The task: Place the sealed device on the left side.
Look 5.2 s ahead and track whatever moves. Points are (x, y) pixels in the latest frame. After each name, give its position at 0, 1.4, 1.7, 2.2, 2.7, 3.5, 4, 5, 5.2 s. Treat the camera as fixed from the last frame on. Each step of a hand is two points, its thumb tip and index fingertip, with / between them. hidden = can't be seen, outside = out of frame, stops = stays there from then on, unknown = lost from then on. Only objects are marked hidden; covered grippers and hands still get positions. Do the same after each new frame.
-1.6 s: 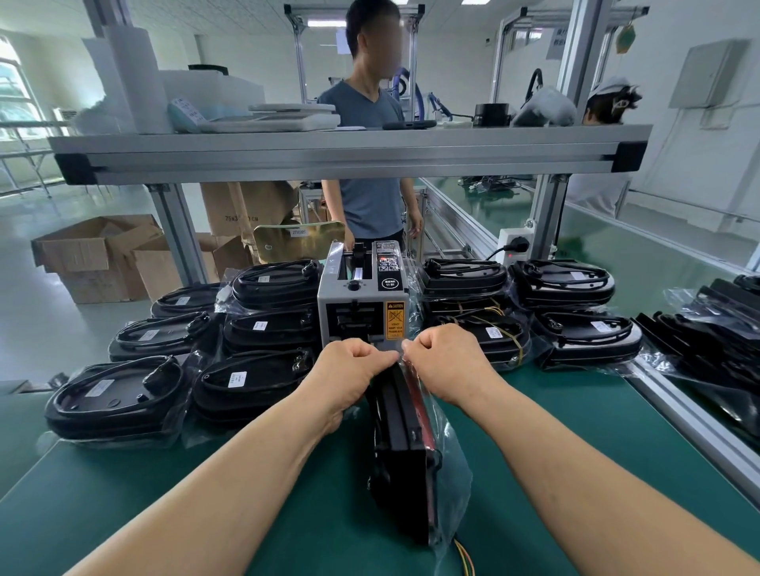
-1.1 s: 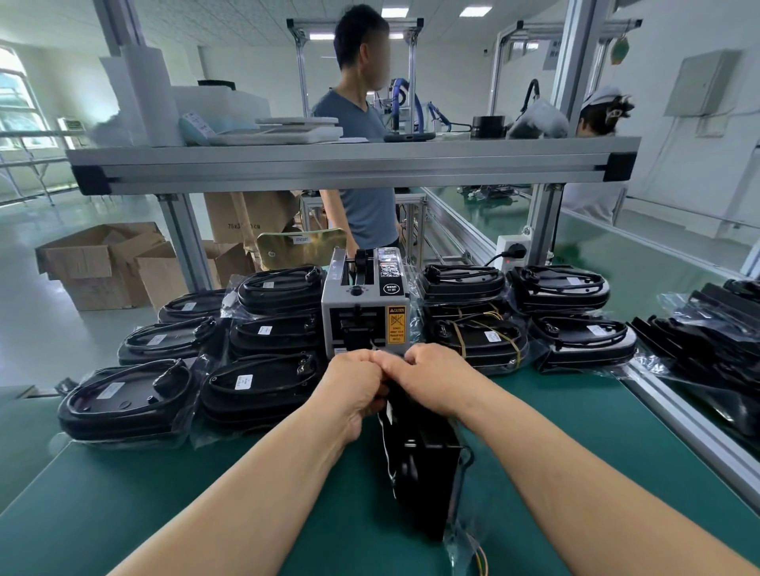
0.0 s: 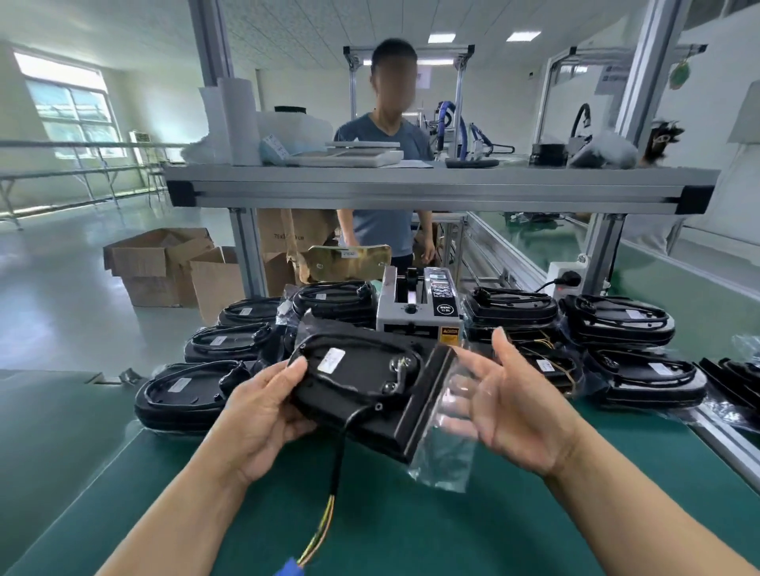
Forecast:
black device with cable and clear plastic wrap: (366, 386) (318, 336) stops
black device with cable and clear plastic wrap: (644, 379) (644, 379) (644, 379) (644, 379) (641, 376) (679, 448) (546, 473) (504, 511) (501, 518)
left hand: (306, 364)/(321, 365) (276, 332)/(270, 333) (297, 307)/(281, 294) (612, 377)/(591, 346) (633, 417)/(624, 355) (657, 482)/(647, 415) (562, 571)/(505, 456) (457, 408)/(477, 388) (471, 394)/(471, 405)
right hand: (488, 325)/(430, 346) (339, 376)/(359, 329) (382, 385)/(390, 345) (689, 421)/(684, 399) (676, 366)/(721, 373) (709, 431)/(742, 419) (575, 510)/(633, 412) (477, 547)/(482, 435) (477, 556)/(480, 442)

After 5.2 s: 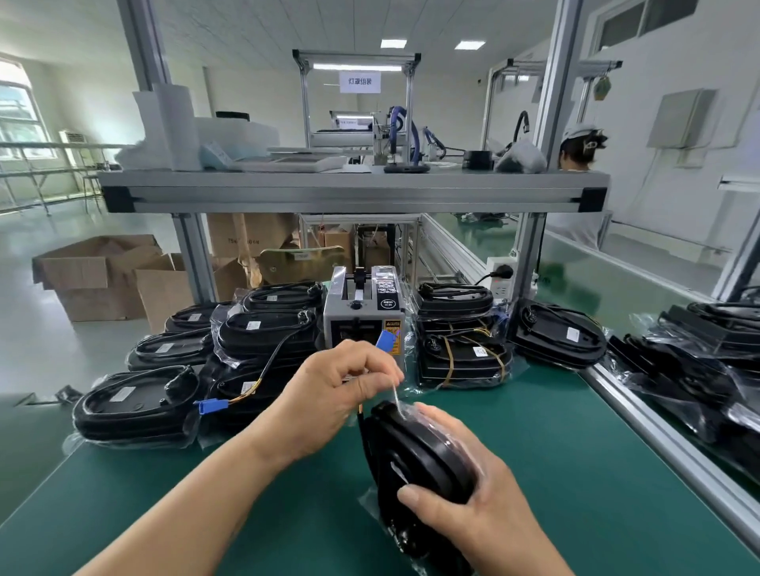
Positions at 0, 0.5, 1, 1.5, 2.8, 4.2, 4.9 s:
black device with cable and clear plastic wrap: (423, 477) (435, 448) (436, 429) (429, 425) (427, 430) (414, 420) (422, 429)
left hand: (396, 374)/(398, 384) (366, 339)/(380, 344) (353, 336)/(355, 341) (347, 336)/(341, 338) (419, 369)/(413, 379) (416, 391)/(393, 363) (428, 514)/(410, 491)
right hand: (399, 509)/(405, 415) (404, 466)/(427, 390) (408, 450)/(436, 378) (399, 456)/(427, 377) (400, 458)/(420, 384) (377, 453)/(420, 369) (404, 460)/(439, 389)

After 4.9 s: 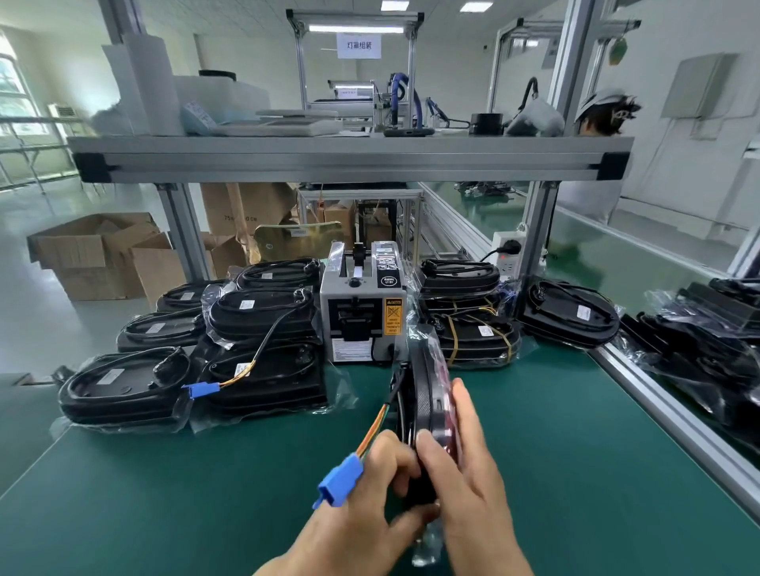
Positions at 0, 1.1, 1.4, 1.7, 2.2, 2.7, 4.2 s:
black device with cable and clear plastic wrap: (425, 416) (423, 416) (428, 420) (428, 428) stops
left hand: (432, 507)/(412, 484) (353, 316)/(349, 317) (394, 322)/(387, 331) (439, 416)/(431, 420) (441, 406)/(432, 413) (441, 409)/(427, 415) (438, 409)/(426, 414)
right hand: (406, 452)/(444, 373) (427, 447)/(446, 388) (439, 446)/(456, 387) (437, 432)/(451, 385) (454, 441)/(444, 391) stops

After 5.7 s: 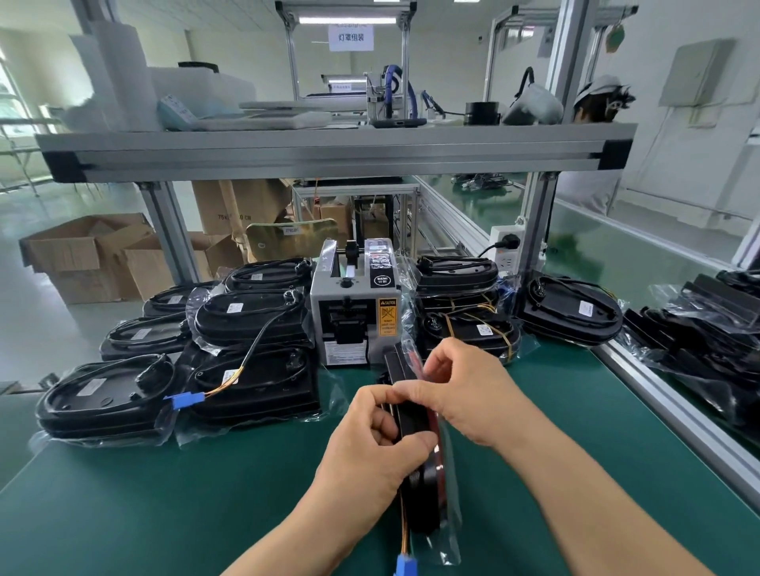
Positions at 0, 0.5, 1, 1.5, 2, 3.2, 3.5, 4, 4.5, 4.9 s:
black device with cable and clear plastic wrap: (420, 445) (423, 442) (417, 440) (420, 441) (420, 442) (419, 446) (420, 446) (421, 445) (419, 438) (419, 425)
left hand: (433, 436)/(409, 397) (443, 439)/(418, 397) (348, 314)/(351, 320) (363, 314)/(357, 315) (410, 341)/(400, 349) (402, 345)/(395, 351) (400, 343)/(393, 341) (402, 351)/(399, 350) (407, 353)/(395, 343) (435, 425)/(426, 386)
right hand: (391, 388)/(424, 381) (400, 352)/(420, 351) (401, 355)/(418, 356) (402, 361)/(416, 357) (402, 363)/(416, 356) (400, 364)/(415, 357) (400, 365)/(415, 356) (401, 364)/(419, 358) (393, 377)/(395, 370) (407, 390)/(434, 315)

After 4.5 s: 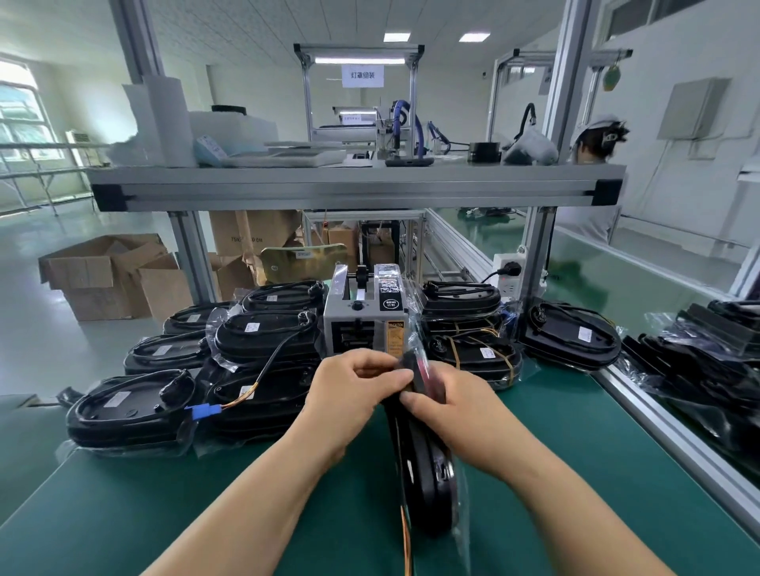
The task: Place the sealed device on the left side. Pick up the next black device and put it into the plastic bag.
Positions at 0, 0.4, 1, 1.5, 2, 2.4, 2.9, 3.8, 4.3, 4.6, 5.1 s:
black device with cable and clear plastic wrap: (425, 451) (426, 437) (426, 432) (430, 423) (437, 421) (429, 433) (428, 436) (426, 430) (432, 435) (433, 437) (415, 423)
left hand: (414, 371)/(403, 362) (440, 437)/(433, 401) (444, 443)/(437, 411) (359, 339)/(363, 346) (376, 328)/(371, 329) (438, 367)/(427, 375) (442, 375)/(433, 383) (432, 367)/(410, 370) (445, 387)/(421, 378) (435, 375)/(411, 358) (404, 404)/(396, 370)
right hand: (402, 394)/(403, 387) (415, 404)/(439, 336) (445, 375)/(442, 338) (468, 366)/(446, 336) (480, 370)/(450, 340) (477, 372)/(451, 346) (472, 374)/(444, 350) (469, 377)/(439, 352) (480, 383)/(451, 356) (483, 382)/(455, 353) (441, 432)/(438, 381)

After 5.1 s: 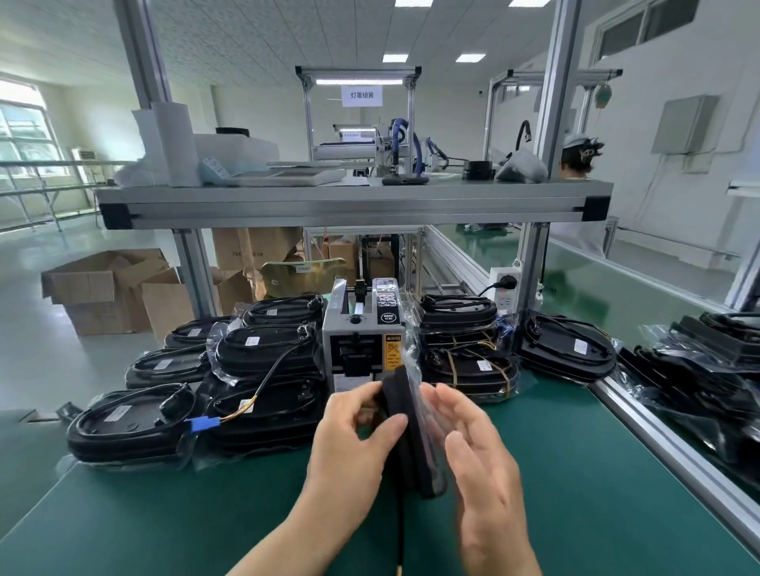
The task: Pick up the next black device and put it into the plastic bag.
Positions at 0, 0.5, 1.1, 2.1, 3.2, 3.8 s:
black device with cable and clear plastic wrap: (411, 435) (410, 455) (404, 470) (408, 453) (409, 468) (408, 467)
left hand: (400, 416)/(392, 383) (416, 497)/(405, 439) (411, 499)/(393, 448) (355, 352)/(351, 354) (427, 437)/(415, 434) (428, 441)/(419, 446)
right hand: (435, 443)/(433, 393) (442, 442)/(431, 404) (429, 492)/(428, 449) (406, 475)/(417, 427) (421, 476)/(422, 428) (419, 474)/(418, 427)

